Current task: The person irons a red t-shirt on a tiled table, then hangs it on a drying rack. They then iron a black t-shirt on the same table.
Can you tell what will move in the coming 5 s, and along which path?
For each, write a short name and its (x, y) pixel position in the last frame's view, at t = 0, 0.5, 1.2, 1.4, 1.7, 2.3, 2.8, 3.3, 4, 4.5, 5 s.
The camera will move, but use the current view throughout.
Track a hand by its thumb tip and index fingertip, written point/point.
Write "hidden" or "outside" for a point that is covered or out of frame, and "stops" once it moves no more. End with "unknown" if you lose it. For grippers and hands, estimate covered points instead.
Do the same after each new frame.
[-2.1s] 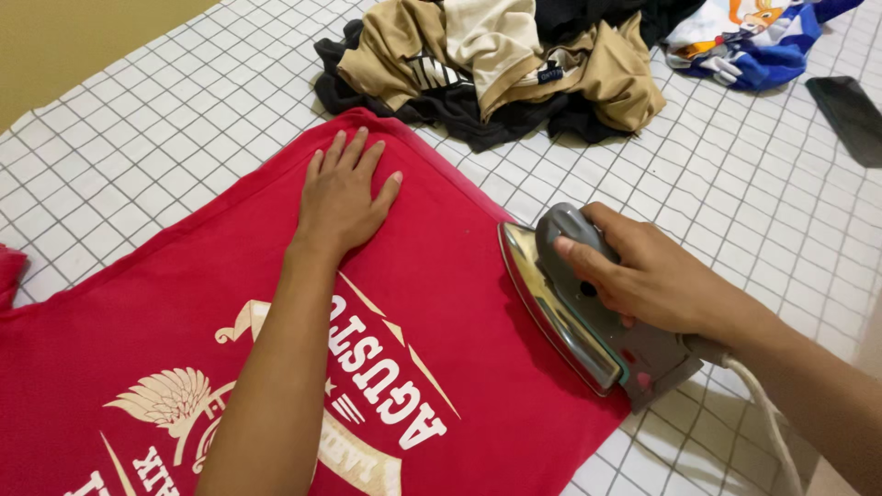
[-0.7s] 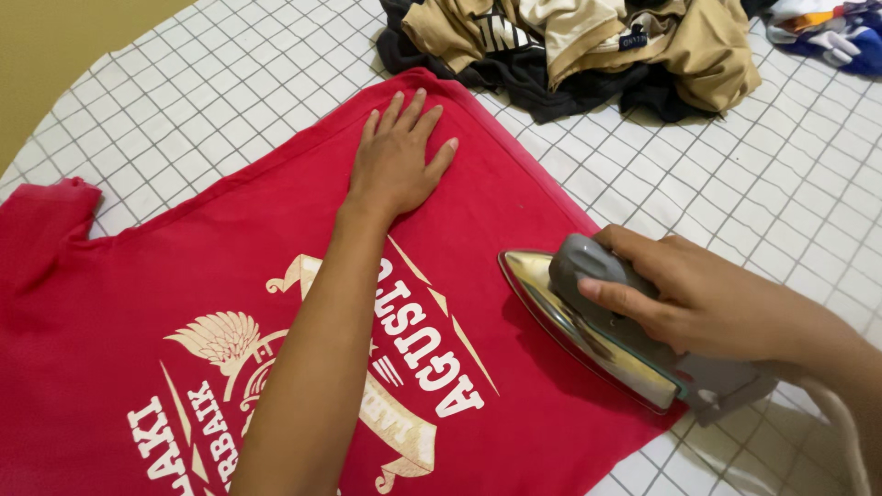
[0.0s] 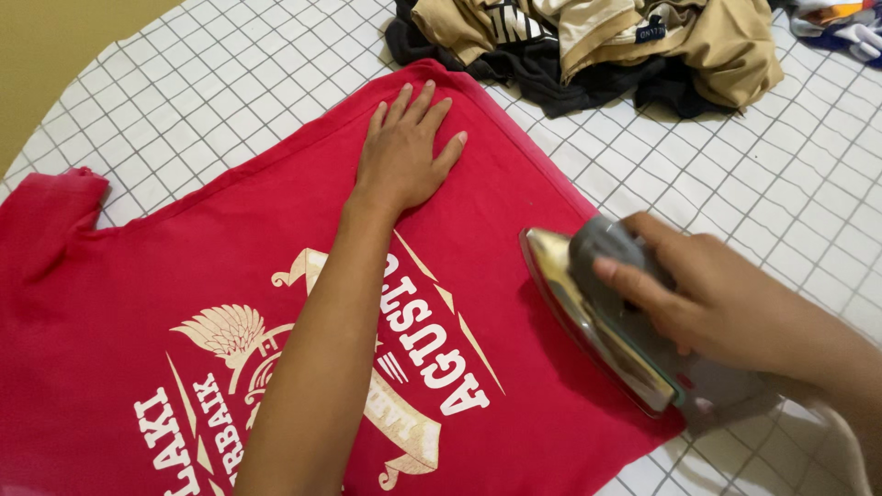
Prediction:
grey clothes iron: (634, 324) (641, 328) (638, 297) (641, 296) (612, 272) (601, 254) (594, 247) (587, 257) (573, 243) (576, 261) (576, 239)
left hand: (462, 138)/(444, 100) (462, 138)/(446, 101) (459, 134)/(449, 105) (459, 133)/(449, 105) (458, 134)/(448, 104) (458, 135)/(447, 101) (463, 139)/(448, 99) (465, 140)/(449, 97) (461, 136)/(447, 97) (454, 120)/(441, 89) (425, 116)/(413, 95)
right hand: (598, 272)/(609, 271) (610, 274)/(618, 274) (612, 230)/(630, 242) (611, 252)/(636, 243) (574, 192)/(605, 216) (551, 172)/(570, 194) (547, 172)/(553, 192) (521, 190)/(554, 212) (521, 169)/(528, 184) (508, 200)/(511, 213) (521, 167)/(536, 182)

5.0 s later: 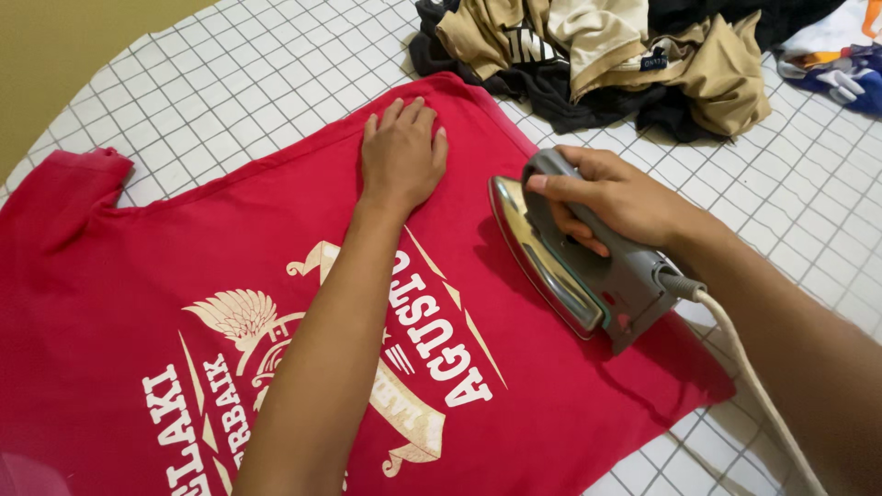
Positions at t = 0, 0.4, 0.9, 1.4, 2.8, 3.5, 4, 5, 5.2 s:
grey clothes iron: (582, 252) (570, 225) (551, 196) (532, 179) (502, 147) (494, 150) (492, 143) (500, 148) (506, 145)
left hand: (441, 132)/(431, 112) (440, 133)/(431, 113) (432, 133)/(429, 109) (429, 136)/(427, 107) (422, 142)/(420, 99) (397, 131)/(398, 100) (385, 148)/(397, 95) stops
right hand: (534, 182)/(546, 197) (524, 143)/(534, 162) (508, 110)/(521, 130) (486, 98)/(500, 123) (456, 59)/(466, 80) (441, 70)/(450, 91) (441, 56)/(453, 84) (457, 83)/(464, 86) (462, 73)/(472, 80)

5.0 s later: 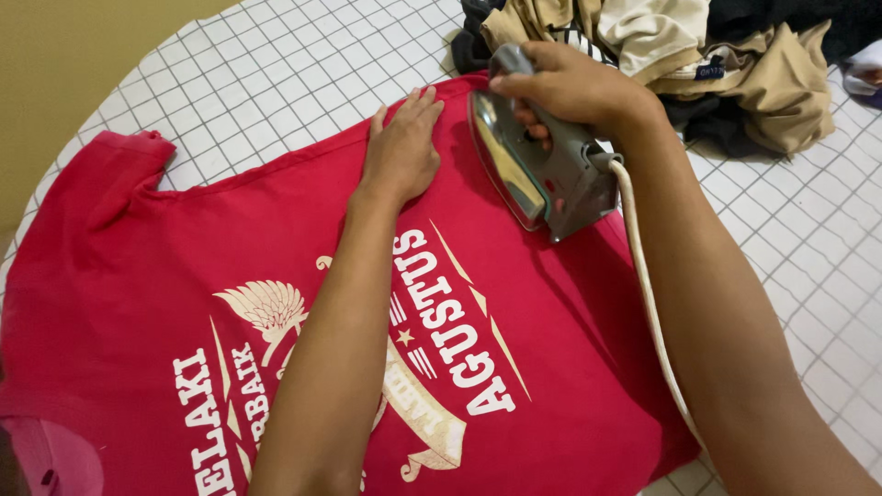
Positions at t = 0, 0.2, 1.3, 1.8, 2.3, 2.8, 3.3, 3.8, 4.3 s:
grey clothes iron: (537, 154) (544, 151) (546, 159) (572, 179) (588, 218) (596, 221) (602, 213) (616, 252) (625, 284)
left hand: (425, 146)/(440, 100) (425, 145)/(439, 101) (455, 131)/(450, 97) (459, 142)/(469, 105) (475, 141)/(474, 112) (470, 148)/(479, 117) (473, 140)/(480, 118) stops
right hand: (498, 87)/(505, 90) (504, 78)/(514, 85) (510, 84)/(520, 93) (534, 108)/(542, 116) (546, 153)/(562, 165) (556, 159)/(561, 166) (563, 138)/(575, 150) (569, 191)/(587, 203) (575, 221)/(578, 228)

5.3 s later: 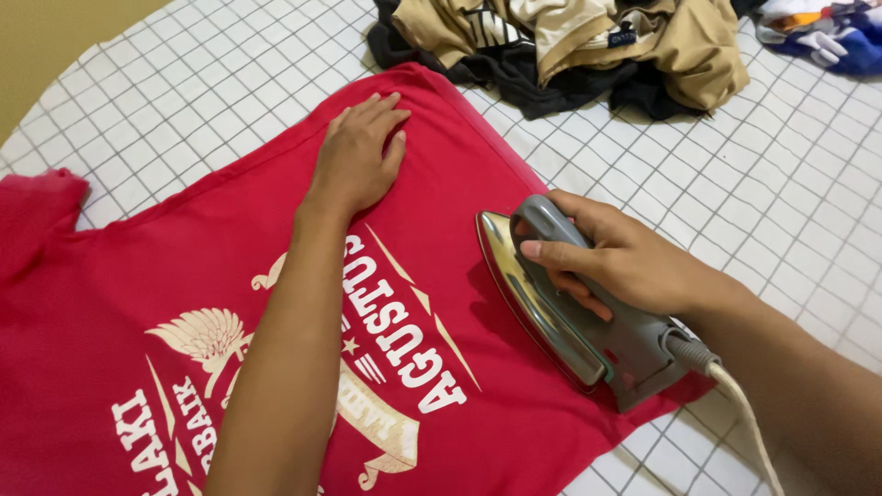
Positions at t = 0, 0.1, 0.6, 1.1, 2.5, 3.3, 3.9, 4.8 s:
grey clothes iron: (579, 303) (589, 301) (749, 118) (745, 111) (672, 198) (672, 198) (672, 198) hidden
red printed t-shirt: (303, 338) (303, 338) (303, 338) (303, 338) (317, 345) (291, 351) (253, 367) (253, 367)
left hand: (403, 135)/(405, 112) (404, 136)/(406, 114) (408, 135)/(412, 115) (410, 138)/(413, 119) (344, 234)/(330, 181) (217, 349)/(183, 303) (219, 358)/(186, 312) (219, 363)/(189, 317)
right hand: (526, 247)/(522, 244) (544, 248)/(526, 232) (745, 113)/(761, 92) (825, 118)/(773, 155) (572, 430)/(549, 364) (437, 374)/(409, 302) (437, 372)/(400, 300) (425, 288)/(414, 232)

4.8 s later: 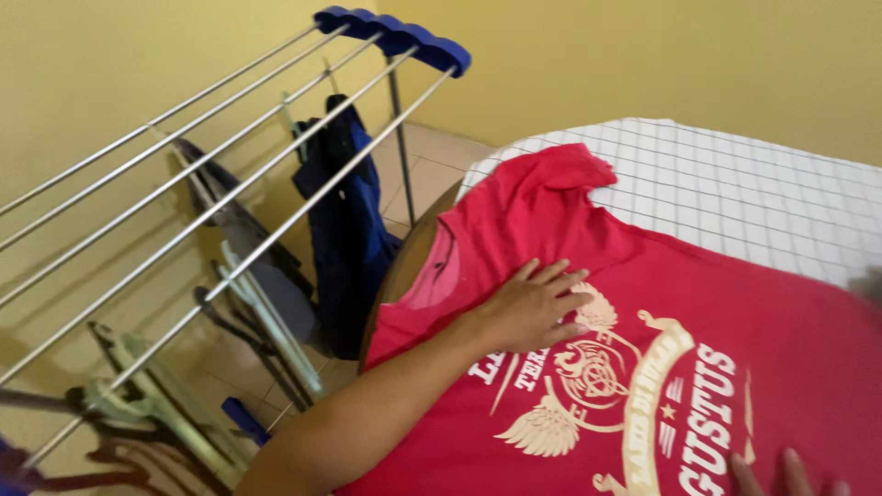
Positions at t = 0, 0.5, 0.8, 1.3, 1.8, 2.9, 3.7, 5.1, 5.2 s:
light blue plastic hanger: (269, 320) (269, 320) (269, 320) (269, 320) (238, 255) (329, 274) (409, 299) (565, 285) (560, 285)
left hand: (585, 334)/(590, 296) (591, 324)/(597, 290) (565, 315)/(594, 272) (439, 242)/(423, 234) (293, 260)/(273, 262) (316, 264)/(274, 223) (346, 267)/(329, 239) (498, 319)/(519, 298) (505, 330)/(515, 311)
right hand: (719, 458)/(768, 418) (609, 395)/(633, 339) (437, 338)/(441, 281) (290, 204)/(310, 201) (304, 290)/(297, 280) (349, 281)/(347, 274) (458, 299)/(454, 298) (572, 267)/(565, 237) (566, 269)/(562, 234)

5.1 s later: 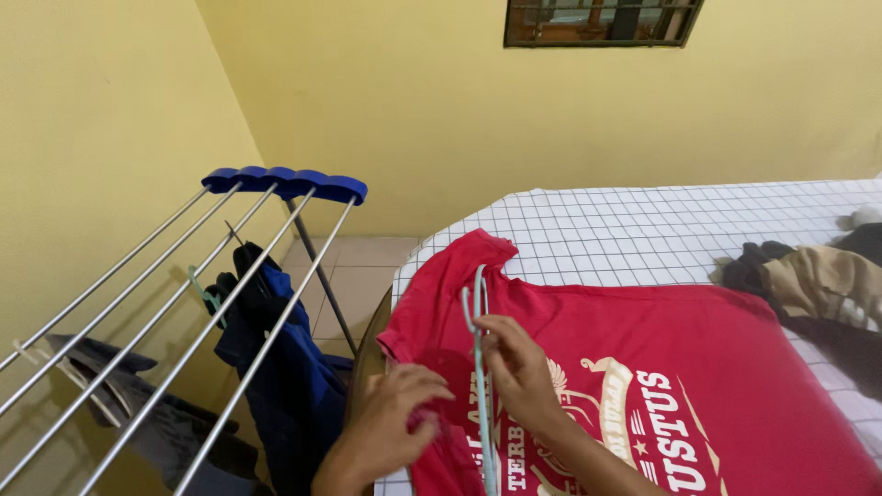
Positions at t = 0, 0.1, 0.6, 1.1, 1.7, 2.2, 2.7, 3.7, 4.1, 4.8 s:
red printed t-shirt: (606, 393) (606, 393) (606, 393) (606, 393) (606, 393) (587, 392) (589, 396) stops
light blue plastic hanger: (484, 369) (478, 371) (449, 403) (410, 427) (326, 424) (306, 431) (300, 453) (370, 401) (382, 399) (380, 398)
left hand: (435, 423)/(448, 393) (444, 432)/(448, 408) (371, 402)/(347, 436) (329, 449)/(367, 387) (313, 378)/(318, 366) (301, 391)/(306, 371) (278, 425)/(296, 408) (373, 346)/(374, 346) (385, 335)/(376, 315) (386, 344)/(382, 322)
right hand: (485, 347)/(470, 322) (480, 352)/(467, 321) (428, 416)/(419, 372) (399, 457)/(385, 420) (404, 339)/(404, 323) (405, 348)/(412, 344) (408, 338)/(409, 333) (388, 349)/(392, 344) (397, 343)/(399, 333) (389, 339)/(393, 331)

